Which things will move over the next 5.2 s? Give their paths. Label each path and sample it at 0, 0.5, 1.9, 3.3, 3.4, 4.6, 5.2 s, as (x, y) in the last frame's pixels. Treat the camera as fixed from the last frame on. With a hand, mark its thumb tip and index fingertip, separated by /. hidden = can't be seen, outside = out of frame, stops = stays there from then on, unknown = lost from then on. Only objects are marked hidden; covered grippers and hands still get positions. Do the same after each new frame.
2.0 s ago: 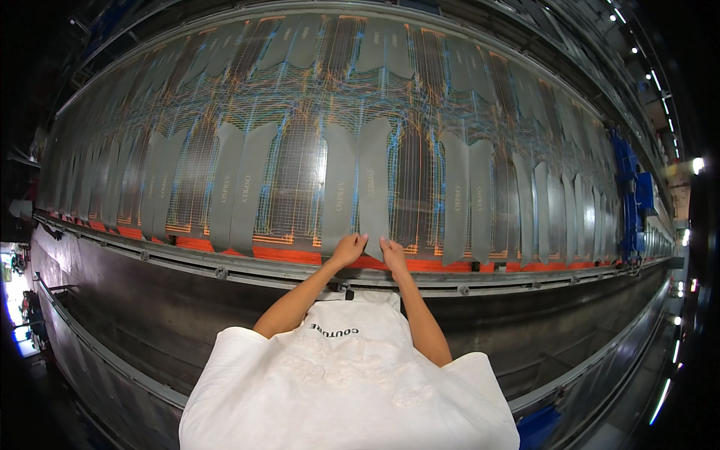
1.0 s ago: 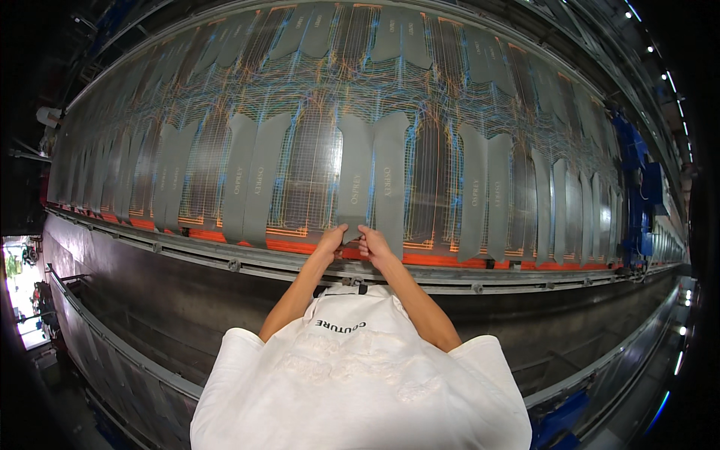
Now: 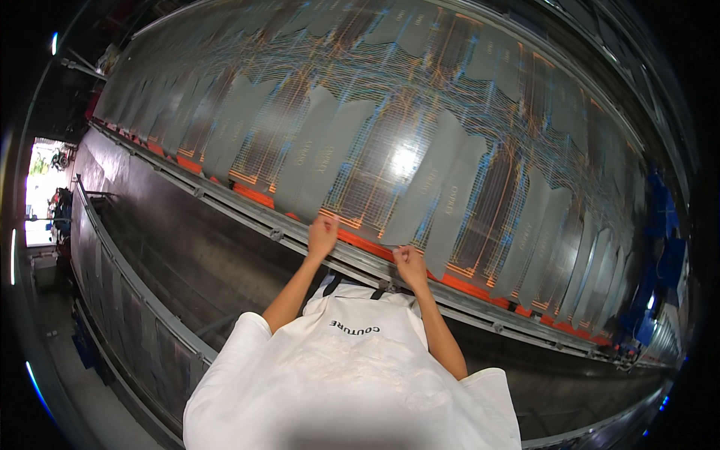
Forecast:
grey fabric strip: (331, 160) (338, 156) (339, 143) stops
grey fabric strip: (304, 151) (304, 151) (304, 151) outside outside (301, 117) (301, 117)
left hand: (339, 218)/(332, 222) (322, 196)/(321, 207) (292, 194)/(284, 191) outside outside (221, 159)/(220, 162) (214, 150)/(216, 159)
right hand: (396, 250)/(400, 253) (329, 201)/(324, 214) (321, 208)/(337, 215) (519, 367)/(516, 350) (517, 368)/(514, 350) (312, 152)/(316, 152) (216, 153)/(213, 160)

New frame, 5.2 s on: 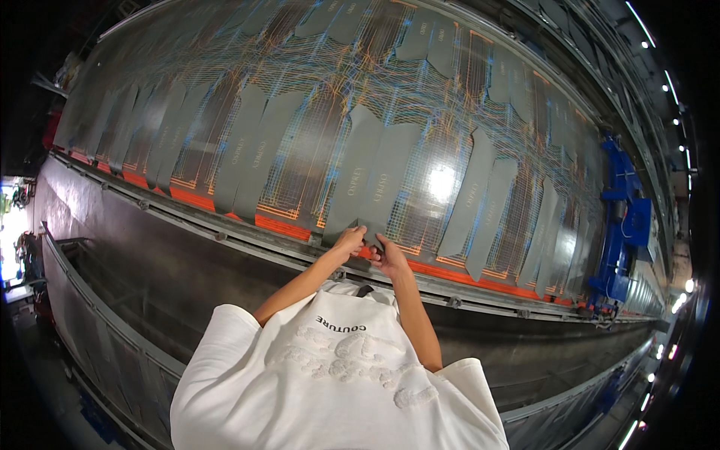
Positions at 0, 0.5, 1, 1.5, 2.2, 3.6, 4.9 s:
grey fabric strip: (353, 178) (353, 178) (353, 178) (354, 180) (367, 154) (356, 163) (356, 163)
grey fabric strip: (261, 153) (261, 153) (261, 153) (261, 153) (261, 153) (261, 153) (276, 144)
left hand: (365, 226)/(366, 236) (379, 212)/(369, 232) (360, 244)/(345, 257) (341, 226)/(337, 234) (346, 200)/(334, 221) (249, 186)/(241, 184) (255, 187)/(253, 198)
right hand: (381, 233)/(376, 241) (400, 223)/(395, 240) (378, 250)/(382, 261) (356, 230)/(358, 237) (366, 202)/(362, 228) (279, 201)/(288, 205) (268, 187)/(269, 196)

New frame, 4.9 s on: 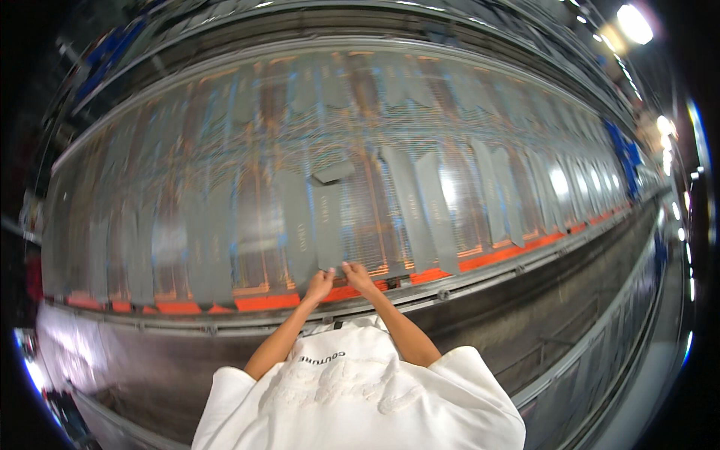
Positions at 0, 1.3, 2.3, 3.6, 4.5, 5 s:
grey fabric strip: (299, 233) (282, 171) (288, 214) stops
grey fabric strip: (198, 247) (198, 247) (198, 247) (198, 247) (173, 233) (186, 248)
left hand: (332, 267)/(329, 279) (273, 208)/(277, 227) (229, 288)/(230, 297) (210, 290)/(207, 291) (165, 264)/(175, 271) (193, 287)/(198, 295)
right hand: (342, 263)/(343, 271) (298, 206)/(292, 224) (251, 284)/(257, 292) (232, 289)/(252, 279) (170, 264)/(175, 279) (195, 283)/(204, 295)

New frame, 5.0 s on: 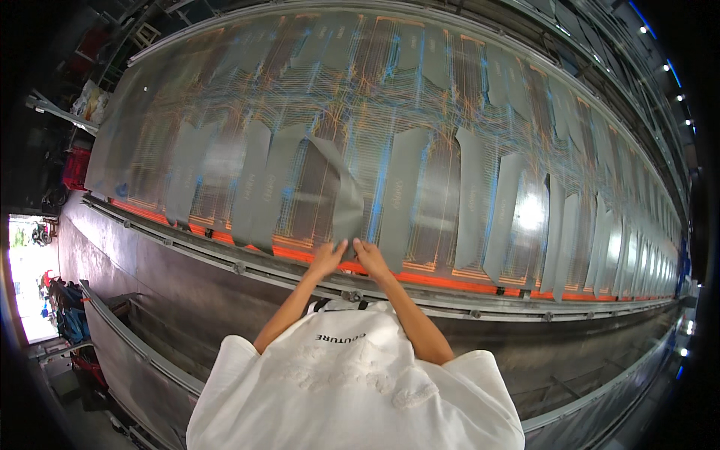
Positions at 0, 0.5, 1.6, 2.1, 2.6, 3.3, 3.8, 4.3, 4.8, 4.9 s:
grey fabric strip: (343, 193) (353, 157) (364, 174) stops
grey fabric strip: (271, 189) (271, 189) (271, 189) (275, 187) (236, 155) (280, 167) stops
grey fabric strip: (249, 184) (249, 184) (249, 184) (249, 184) (249, 184) (249, 184) (251, 178) (236, 149) (242, 172) (242, 172)
left hand: (348, 244)/(343, 252) (343, 123)/(349, 138) (268, 231)/(264, 233) (267, 229)/(269, 239) (215, 193)/(217, 211) (245, 227)/(243, 230) (240, 216)/(241, 226) (214, 180)/(211, 193) (226, 220)/(224, 228) (214, 220)/(211, 226)
right hand: (356, 241)/(356, 255) (370, 130)/(362, 140) (329, 260)/(329, 269) (269, 228)/(262, 239) (234, 199)/(237, 224) (267, 236)/(280, 233) (253, 214)/(247, 227) (229, 178)/(229, 196) (251, 222)/(268, 232) (245, 220)/(262, 228)

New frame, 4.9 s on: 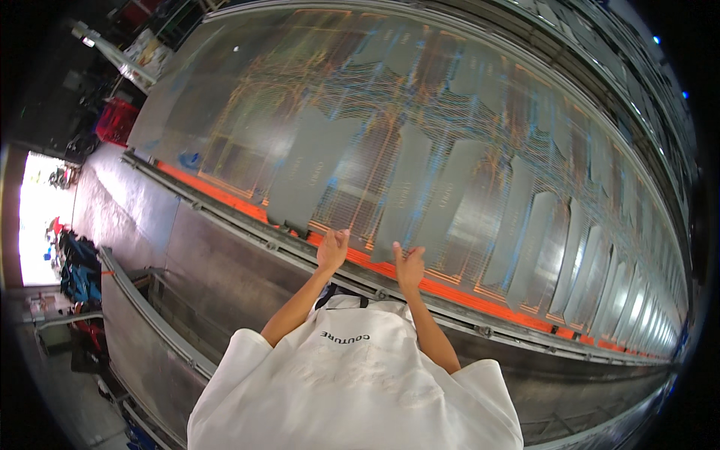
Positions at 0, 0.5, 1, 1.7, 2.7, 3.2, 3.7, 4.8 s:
grey fabric strip: (318, 175) (318, 172) (314, 170) (322, 152) (317, 141) (317, 141) (317, 141) hidden
grey fabric strip: (296, 168) (296, 168) (296, 168) (296, 168) (305, 155) (288, 92) (296, 141) hidden
left hand: (348, 233)/(337, 238) (303, 218)/(295, 218) (303, 199)/(299, 208) (307, 187)/(304, 198) (281, 191)/(279, 200) (260, 119)/(265, 133) (264, 191)/(261, 199) (316, 152)/(322, 159)
right hand: (397, 245)/(409, 255) (326, 225)/(327, 230) (313, 203)/(309, 210) (321, 190)/(320, 201) (285, 191)/(278, 206) (273, 116)/(267, 136) (282, 209)/(282, 223) (304, 258)/(299, 260)

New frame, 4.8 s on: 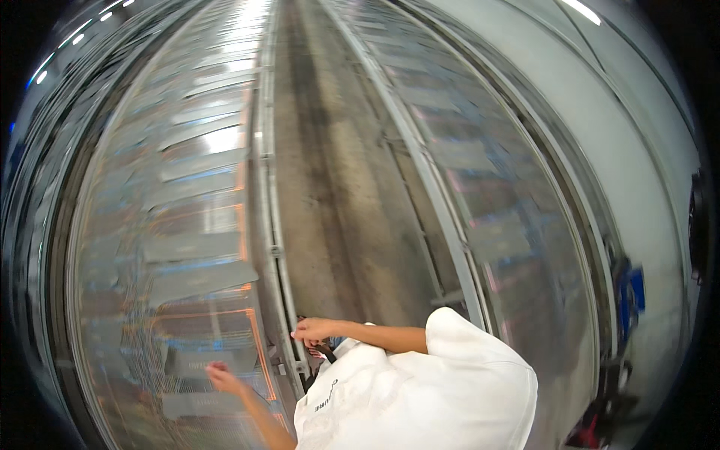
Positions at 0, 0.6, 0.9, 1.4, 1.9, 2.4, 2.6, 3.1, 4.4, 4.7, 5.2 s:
grey fabric strip: hidden (503, 250) (503, 250) (503, 250) (510, 246) (564, 229) (546, 242) (509, 253) (542, 236) stops
grey fabric strip: hidden (496, 231) (496, 231) (496, 231) (496, 231) (496, 231) (496, 231) (496, 231) (539, 222) (532, 212) (549, 209)
left hand: (204, 367)/(211, 363) (409, 302)/(406, 307) (446, 287)/(443, 291) (473, 248)/(465, 250) (480, 256)/(473, 263) (548, 236)/(538, 248) (514, 255)/(499, 266) (476, 250)/(462, 247) (549, 203)/(540, 205) (555, 191)/(551, 198) (563, 200)/(561, 205)
right hand: (295, 336)/(303, 341) (430, 307)/(422, 314) (471, 290)/(462, 292) (482, 271)/(474, 274) (485, 256)/(480, 257) (550, 246)/(540, 248) (511, 264)/(504, 266) (477, 273)/(477, 284) (510, 273)/(504, 271) (513, 277)/(507, 276) (507, 279)/(502, 277)

